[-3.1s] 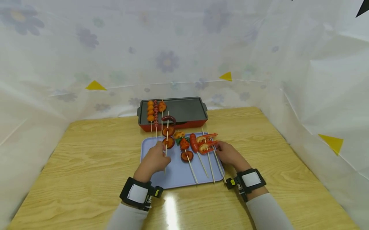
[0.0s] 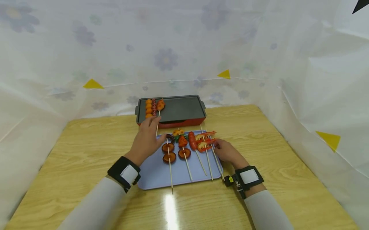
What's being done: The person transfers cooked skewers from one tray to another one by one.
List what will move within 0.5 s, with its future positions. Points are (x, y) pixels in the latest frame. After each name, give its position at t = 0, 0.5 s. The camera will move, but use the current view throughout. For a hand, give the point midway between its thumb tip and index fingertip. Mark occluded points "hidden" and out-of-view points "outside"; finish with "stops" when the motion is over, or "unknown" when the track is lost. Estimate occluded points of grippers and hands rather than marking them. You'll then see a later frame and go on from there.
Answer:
left hand: (165, 126) (166, 117)

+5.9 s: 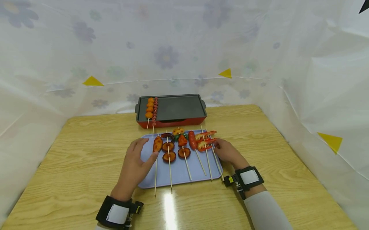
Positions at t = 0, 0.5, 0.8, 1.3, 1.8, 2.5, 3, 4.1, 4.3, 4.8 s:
thin skewer of small red meat pieces: (156, 112) (156, 112) (156, 112) (156, 112) (156, 112) (157, 105) (154, 102) (150, 121) (150, 126) (149, 141)
left hand: (155, 147) (155, 142) (154, 130) (156, 125) (155, 130) (152, 130) (151, 130) (149, 150) (147, 156) (146, 171)

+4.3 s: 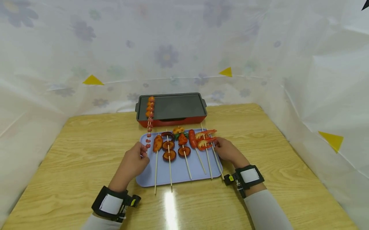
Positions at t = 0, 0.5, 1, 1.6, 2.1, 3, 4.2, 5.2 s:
thin skewer of small red meat pieces: (150, 125) (149, 140) (149, 146) (149, 152) stops
left hand: (147, 155) (146, 170) (145, 177) (148, 179) (145, 165) (146, 152) (147, 118) (146, 124)

